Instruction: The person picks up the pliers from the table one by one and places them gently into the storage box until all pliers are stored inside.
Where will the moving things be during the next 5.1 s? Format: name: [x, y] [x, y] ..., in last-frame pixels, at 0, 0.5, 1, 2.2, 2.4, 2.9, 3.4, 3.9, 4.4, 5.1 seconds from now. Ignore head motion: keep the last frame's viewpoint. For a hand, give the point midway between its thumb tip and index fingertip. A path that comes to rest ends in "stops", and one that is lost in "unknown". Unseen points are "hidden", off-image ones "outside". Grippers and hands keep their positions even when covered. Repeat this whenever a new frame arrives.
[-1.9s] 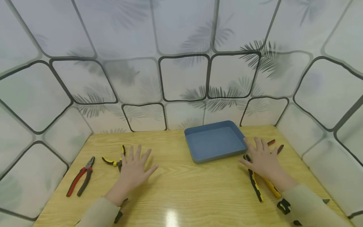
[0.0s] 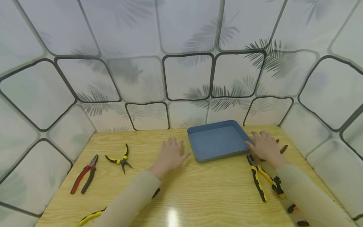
blue plastic storage tray: [220, 141] [220, 141] [219, 141] [210, 143] [209, 144] [205, 146] [201, 149] [199, 151] [195, 154] [192, 157]
left hand: [186, 146] [191, 146] [192, 145] [183, 146] [181, 147] [176, 149] [173, 151] [169, 153] [165, 155] [161, 158]
right hand: [248, 137] [250, 138] [248, 139] [238, 142] [236, 144] [233, 144] [231, 147] [229, 151] [226, 156] [223, 160]

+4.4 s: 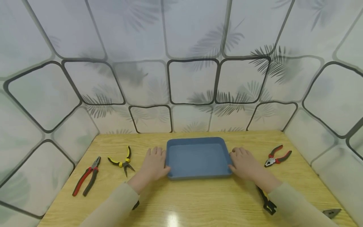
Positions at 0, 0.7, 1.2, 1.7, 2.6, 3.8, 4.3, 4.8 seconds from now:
blue plastic storage tray: [198, 158] [194, 162] stops
left hand: [168, 158] [163, 162] [161, 163] stops
right hand: [229, 161] [226, 165] [225, 166] [224, 166] [226, 166] [251, 172] [259, 178] [261, 183]

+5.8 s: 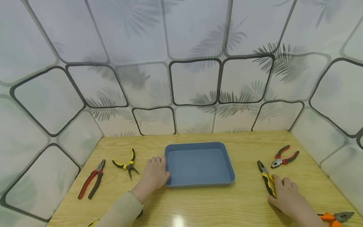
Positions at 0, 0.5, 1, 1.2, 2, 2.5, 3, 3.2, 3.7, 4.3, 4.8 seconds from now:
yellow and black combination pliers: [271, 181] [270, 181] [270, 180] [270, 179] [264, 176] [260, 172] [255, 169] [253, 168] [247, 167] [241, 166] [235, 164]
right hand: [269, 186] [269, 186] [271, 186] [272, 183] [268, 182] [264, 178] [259, 174] [257, 172] [251, 171] [245, 170] [238, 168]

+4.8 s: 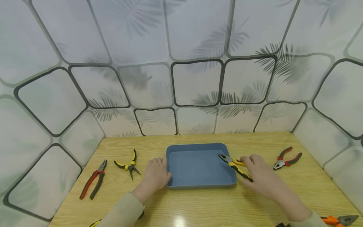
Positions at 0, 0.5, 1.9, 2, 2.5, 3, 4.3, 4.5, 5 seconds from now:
yellow and black combination pliers: [237, 165] [232, 164] [218, 171] [217, 170] [214, 172] [212, 174] [206, 176] stops
right hand: [240, 169] [236, 168] [223, 174] [223, 174] [219, 174] stops

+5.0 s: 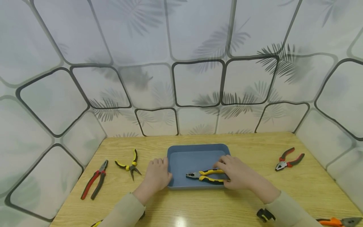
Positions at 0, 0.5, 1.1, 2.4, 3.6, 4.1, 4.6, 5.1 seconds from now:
right hand: [218, 174] [221, 171] [224, 169] [240, 168] [255, 169] [260, 169] [268, 168] [273, 167]

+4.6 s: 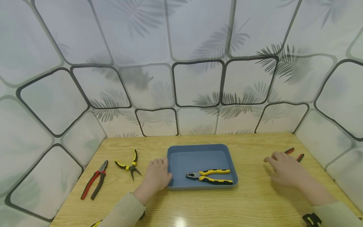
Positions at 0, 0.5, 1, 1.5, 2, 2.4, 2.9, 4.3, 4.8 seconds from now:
short red and black pliers: [292, 157] [292, 157] [292, 157] [292, 157] [292, 157] [288, 160] [288, 160] [287, 162] [285, 162]
right hand: [268, 168] [273, 167] [278, 168] [281, 169] [284, 167] [286, 164] [287, 164] [283, 162] [282, 163]

